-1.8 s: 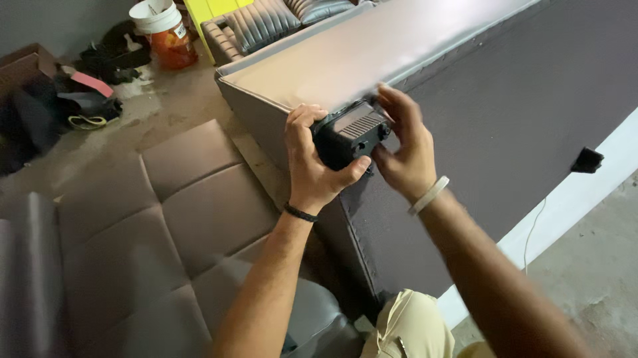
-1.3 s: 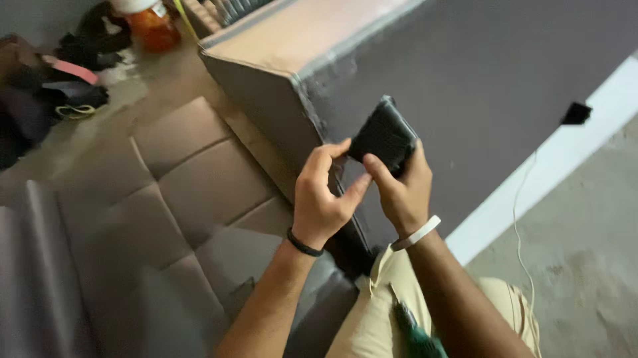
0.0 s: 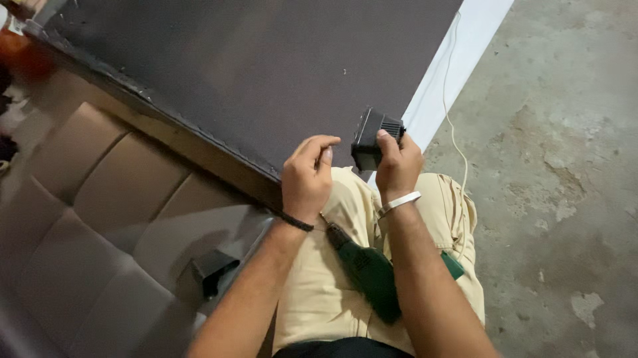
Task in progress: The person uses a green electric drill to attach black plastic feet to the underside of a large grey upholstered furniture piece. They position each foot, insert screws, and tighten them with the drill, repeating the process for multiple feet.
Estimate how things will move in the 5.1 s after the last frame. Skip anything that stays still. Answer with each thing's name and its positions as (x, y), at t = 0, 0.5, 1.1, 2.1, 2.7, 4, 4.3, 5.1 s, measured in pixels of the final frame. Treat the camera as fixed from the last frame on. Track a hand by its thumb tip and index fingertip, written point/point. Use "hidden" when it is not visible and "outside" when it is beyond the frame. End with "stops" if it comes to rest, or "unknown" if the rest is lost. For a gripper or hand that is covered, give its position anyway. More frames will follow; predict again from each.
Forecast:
black plastic furniture foot: (375, 139) (367, 137) (366, 137) (371, 141) (370, 140) (361, 152) (366, 146) (360, 140)
left hand: (332, 147)/(338, 138) (343, 148)/(334, 151) (347, 152)/(338, 145) (324, 147)/(327, 133) (345, 138)/(347, 142) (342, 142)/(345, 142) (350, 143)/(352, 140) (334, 143)/(336, 146)
right hand: (386, 134)/(383, 139) (369, 138)/(377, 148) (373, 135)/(375, 143) (389, 127)/(374, 138) (385, 134)/(376, 143) (380, 133)/(364, 146) (388, 133)/(369, 140) (373, 135)/(367, 143)

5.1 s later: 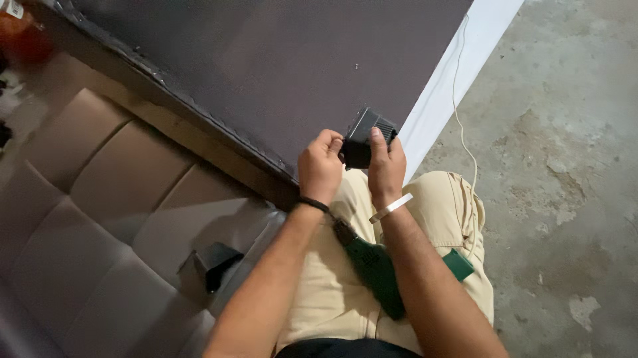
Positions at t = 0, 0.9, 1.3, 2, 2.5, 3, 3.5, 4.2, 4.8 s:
black plastic furniture foot: (366, 136) (364, 140) (354, 141) (278, 128) (158, 50) (140, 37) (136, 31) (152, 44) (150, 33)
green electric drill: (375, 270) (375, 270) (375, 270) (375, 270) (375, 270) (375, 270) (375, 270) (375, 270) (312, 54)
left hand: (339, 138)/(341, 141) (343, 143)/(344, 147) (327, 139)/(333, 146) (245, 120)/(253, 124) (180, 75)/(73, 37) (192, 50)/(71, 17) (170, 38)/(90, 22) (180, 48)/(112, 34) (176, 44)/(115, 23)
right hand: (379, 131)/(372, 139) (382, 129)/(368, 142) (360, 137)/(361, 139) (301, 136)/(276, 104) (184, 27)/(144, 8) (167, 32)/(119, 4) (237, 91)/(231, 50) (416, 245)/(406, 227) (370, 114)/(363, 92)

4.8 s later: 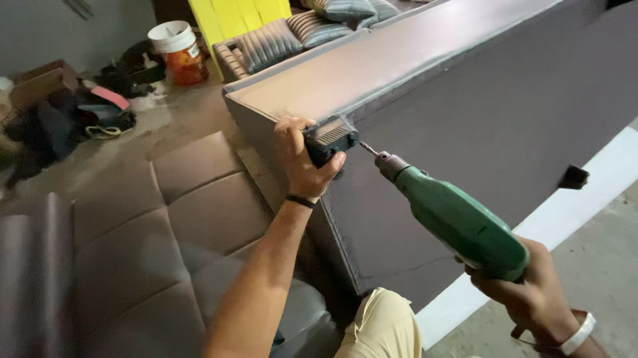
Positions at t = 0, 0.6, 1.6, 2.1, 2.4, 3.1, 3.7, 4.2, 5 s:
black plastic furniture foot: (330, 140) (329, 142) (325, 136) (325, 135) (322, 133) (317, 137) (321, 141) stops
green electric drill: (457, 221) (458, 209) (448, 179) (435, 164) (435, 157) (429, 161) (462, 238) (451, 249) (440, 250)
left hand: (343, 153)/(312, 125) (342, 153)/(310, 126) (339, 149)/(302, 118) (341, 147)/(301, 116) (339, 147)/(292, 115) (334, 154)/(285, 118) (335, 158)/(297, 119) (335, 161)/(306, 126) (331, 157)/(297, 119)
right hand: (476, 277)/(468, 250) (480, 262)/(465, 239) (485, 223)/(486, 210) (477, 202)/(463, 171) (477, 197)/(471, 183) (464, 193)/(468, 180) (491, 279)/(481, 259) (486, 294)/(469, 265) (472, 284)/(456, 252)

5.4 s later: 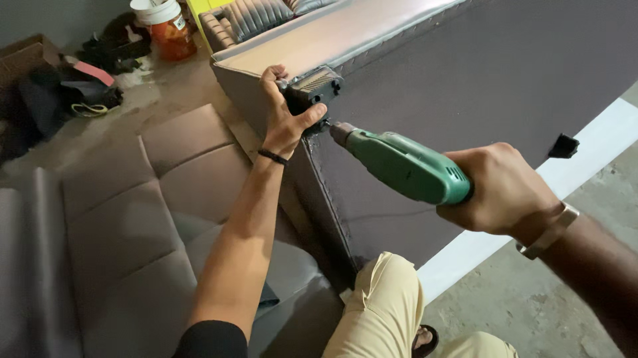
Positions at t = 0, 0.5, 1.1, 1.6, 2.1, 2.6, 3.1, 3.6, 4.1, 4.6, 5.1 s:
black plastic furniture foot: (268, 297) (268, 297) (268, 297) (268, 297) (268, 297) (268, 297) (268, 297) (256, 283) (345, 313) (359, 285) (362, 279)
green electric drill: (409, 167) (403, 156) (412, 152) (471, 209) (366, 297) (358, 298) (348, 308) (333, 336) (350, 334) stops
thin black screws: hidden hidden hidden hidden hidden hidden hidden hidden hidden (313, 254) (347, 241)
left hand: (319, 108)/(281, 68) (323, 110)/(282, 65) (332, 106)/(292, 60) (244, 227)/(235, 216) (239, 249)/(236, 240) (242, 249)/(238, 246) (222, 251)/(229, 246) (268, 273)/(256, 252) (340, 312)/(370, 300) (315, 237)/(322, 236) (335, 230)/(329, 236)
right hand: (443, 200)/(425, 167) (443, 190)/(425, 156) (443, 192)/(447, 183) (481, 247)/(470, 216) (379, 343)/(391, 297) (367, 309)/(392, 312) (348, 310)/(377, 292) (339, 329)/(352, 317) (378, 269)/(345, 268) (361, 288)/(374, 260) (364, 280)/(373, 259)

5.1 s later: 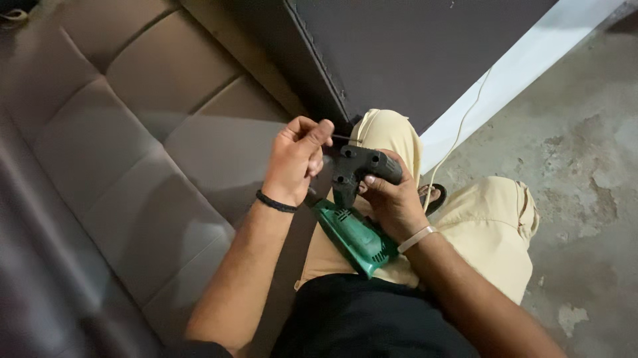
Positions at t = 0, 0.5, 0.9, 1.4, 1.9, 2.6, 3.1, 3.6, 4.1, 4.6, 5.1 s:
black plastic furniture foot: (361, 170) (366, 172) (370, 172) (384, 170) (390, 168) (391, 167) (389, 168) (389, 169) (389, 170) (395, 167) (382, 162)
thin black screws: (341, 137) (317, 125) (351, 136) (353, 142) (355, 135) (355, 143) (352, 151) hidden hidden hidden (325, 162)
left hand: (324, 125)/(318, 134) (321, 139)/(325, 132) (360, 146)/(354, 134) (361, 145)/(357, 135) (368, 145)/(362, 135) (359, 149)/(357, 134) (366, 152)/(365, 141) (361, 147)/(358, 137) (355, 148)/(354, 142) (357, 159)/(370, 138) (325, 138)/(329, 133)

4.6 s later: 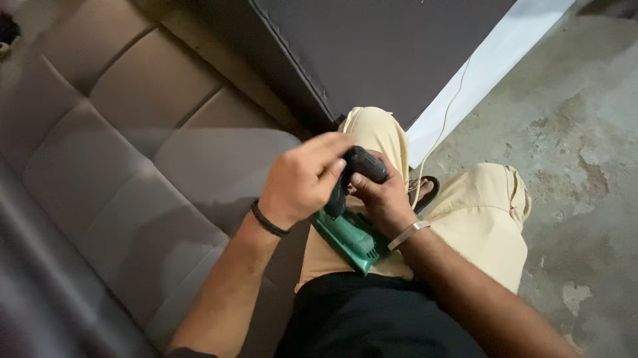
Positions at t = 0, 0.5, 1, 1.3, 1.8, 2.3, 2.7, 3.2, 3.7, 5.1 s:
black plastic furniture foot: (356, 170) (351, 165) (353, 164) (361, 160) (361, 161) (354, 164) (325, 150) (327, 130) (396, 106) (389, 121)
green electric drill: (347, 237) (347, 237) (347, 237) (347, 237) (347, 237) (347, 237) (347, 237) (356, 239) (500, 138) (464, 104)
thin black screws: hidden (307, 165) (325, 163) hidden hidden hidden hidden hidden hidden hidden
left hand: (337, 161)/(348, 139) (305, 142)/(308, 137) (317, 141)/(310, 139) (335, 157)/(330, 156) (340, 157)/(336, 156) (359, 176)/(330, 128) (328, 157)/(315, 138) (324, 133)/(326, 123) (397, 107)/(394, 102) (393, 111)/(371, 128)
right hand: (353, 178)/(356, 156) (359, 172)/(366, 151) (361, 170)/(364, 150) (368, 164)/(370, 145) (371, 166)/(376, 148) (359, 173)/(369, 153) (339, 205)/(356, 170) (378, 284)/(373, 225) (515, 176)/(526, 145) (458, 112)/(458, 102)

